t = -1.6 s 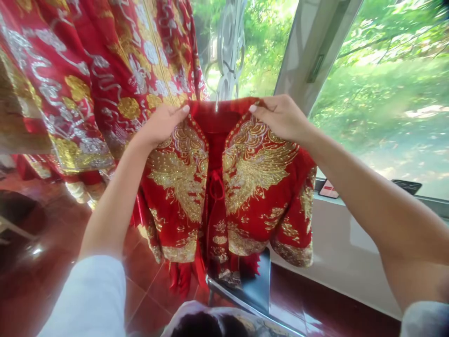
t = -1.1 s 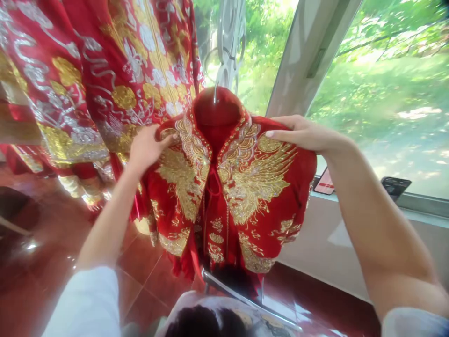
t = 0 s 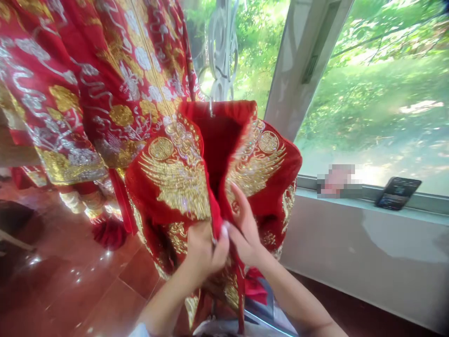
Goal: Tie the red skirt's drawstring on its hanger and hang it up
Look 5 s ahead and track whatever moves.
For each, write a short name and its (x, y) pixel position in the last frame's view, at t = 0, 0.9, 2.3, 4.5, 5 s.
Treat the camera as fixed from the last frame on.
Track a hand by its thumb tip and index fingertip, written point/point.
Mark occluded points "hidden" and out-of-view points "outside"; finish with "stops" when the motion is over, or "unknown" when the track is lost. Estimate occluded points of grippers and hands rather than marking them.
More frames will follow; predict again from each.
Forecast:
red jacket with gold phoenix embroidery: (214, 192) (221, 194) (220, 177) (219, 182) (220, 182)
left hand: (221, 225)/(224, 233) (186, 127)/(176, 137) (214, 236)/(215, 237) unknown
right hand: (222, 220)/(227, 183) (241, 139)/(249, 142) (212, 229)/(209, 212) (227, 272)/(233, 279) (225, 267)/(229, 272)

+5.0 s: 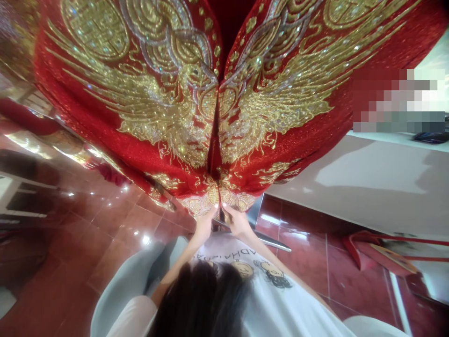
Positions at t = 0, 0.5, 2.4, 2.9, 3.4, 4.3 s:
red jacket with gold phoenix embroidery: (221, 112) (218, 113) hidden (220, 130) (216, 137) (222, 127)
right hand: (223, 204)/(226, 207) (219, 212)/(222, 221) unknown

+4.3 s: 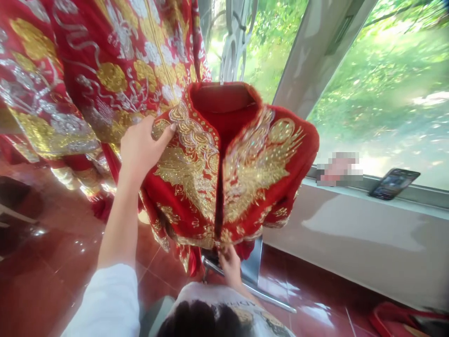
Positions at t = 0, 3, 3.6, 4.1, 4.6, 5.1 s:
red jacket with gold phoenix embroidery: (221, 178) (252, 271) (246, 285) (236, 280) (221, 273) (221, 273)
red drawstring skirt: (200, 260) (200, 260) (218, 182) (215, 190) (223, 184) (226, 184)
left hand: (175, 127)/(159, 135) (161, 194)/(140, 181) (222, 186)/(225, 192) (201, 215)/(204, 222) (210, 165)/(212, 151) (206, 174)/(218, 167)
right hand: (223, 246)/(224, 251) (250, 279)/(272, 295) (243, 297)/(232, 305) unknown

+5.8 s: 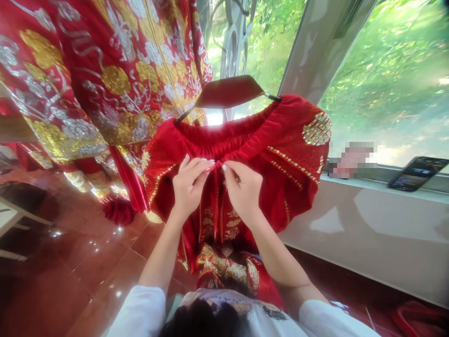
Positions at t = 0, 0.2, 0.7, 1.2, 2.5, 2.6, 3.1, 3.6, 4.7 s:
left hand: (209, 170)/(217, 166) (209, 170)/(217, 168) (205, 169)/(211, 169) (213, 173)/(213, 167) (228, 173)/(220, 174) (226, 170)/(217, 177) (126, 139)/(178, 149) (224, 204)/(218, 198) (207, 181)/(216, 182)
right hand: (226, 167)/(219, 168) (224, 161)/(217, 165) (232, 198)/(230, 204) (245, 193)/(241, 191) (225, 178)/(229, 181) (224, 179)/(229, 183) (220, 189)/(224, 196) (266, 209)/(263, 213) (218, 181)/(220, 191)

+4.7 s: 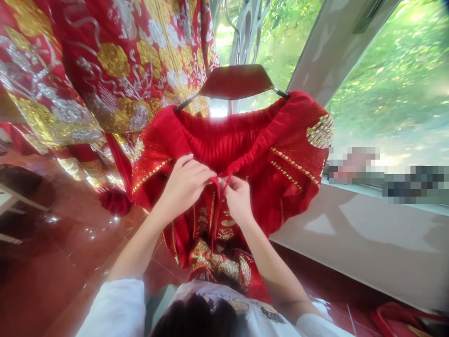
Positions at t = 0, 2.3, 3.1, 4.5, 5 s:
red drawstring skirt: (228, 178) (220, 206) (218, 199) (225, 205) (222, 199)
black clothes hanger: (235, 81) (235, 81) (235, 81) (242, 80) (222, 80)
left hand: (206, 176)/(215, 178) (145, 168)/(141, 169) (154, 159)/(147, 165) (122, 114)/(118, 117) (163, 99)/(152, 112)
right hand: (217, 177)/(218, 188) (290, 170)/(284, 171) (324, 103)/(288, 119) (346, 112)/(338, 134) (332, 130)/(316, 138)

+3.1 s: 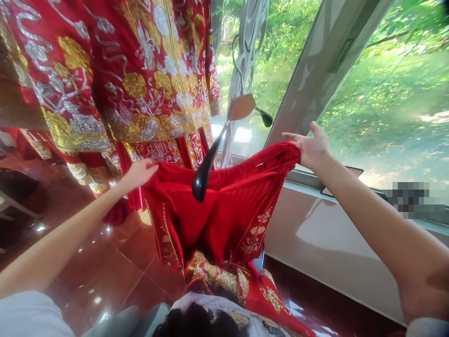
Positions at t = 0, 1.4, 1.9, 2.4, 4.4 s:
red drawstring skirt: (217, 206) (224, 210) (222, 204) hidden (224, 188)
black clothes hanger: (241, 108) (245, 107) (232, 109) (230, 105) (212, 103)
left hand: (160, 167)/(153, 171) (139, 127)/(134, 129) (175, 117)/(166, 127) (297, 128)/(284, 125) (265, 107)/(252, 122)
right hand: (308, 125)/(280, 137) (325, 134)/(321, 151) (314, 148)/(302, 154) unknown

